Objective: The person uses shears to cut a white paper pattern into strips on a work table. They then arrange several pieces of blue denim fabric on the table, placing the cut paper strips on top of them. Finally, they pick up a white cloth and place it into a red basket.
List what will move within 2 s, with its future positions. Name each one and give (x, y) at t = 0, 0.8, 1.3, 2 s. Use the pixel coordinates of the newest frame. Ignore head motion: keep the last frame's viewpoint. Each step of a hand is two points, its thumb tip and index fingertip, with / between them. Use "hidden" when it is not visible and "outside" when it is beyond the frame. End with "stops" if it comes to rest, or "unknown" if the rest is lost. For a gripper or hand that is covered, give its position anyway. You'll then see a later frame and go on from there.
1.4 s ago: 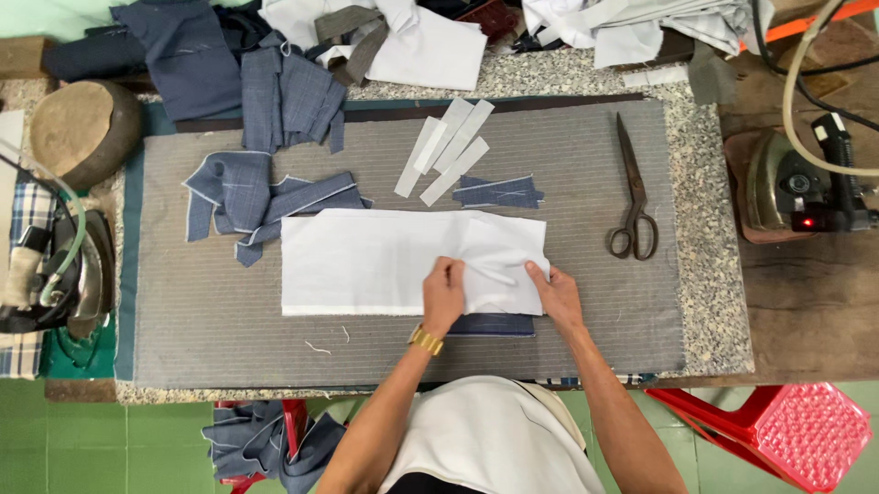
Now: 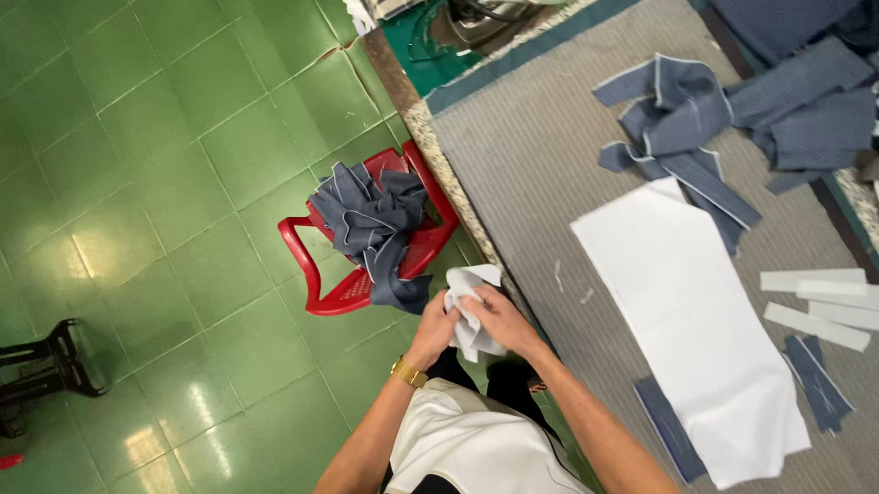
small white cloth: (474, 310) (414, 242) (401, 202) (372, 191)
bunch of blue denim pieces with white edges: (374, 224) (371, 208) (376, 219) (377, 263)
left hand: (460, 304)/(464, 297) (378, 222)/(351, 219) (394, 231)/(374, 217) (377, 262)/(372, 252)
right hand: (464, 301)/(459, 297) (419, 238)/(415, 229) (404, 199)/(407, 192) (366, 190)/(385, 175)

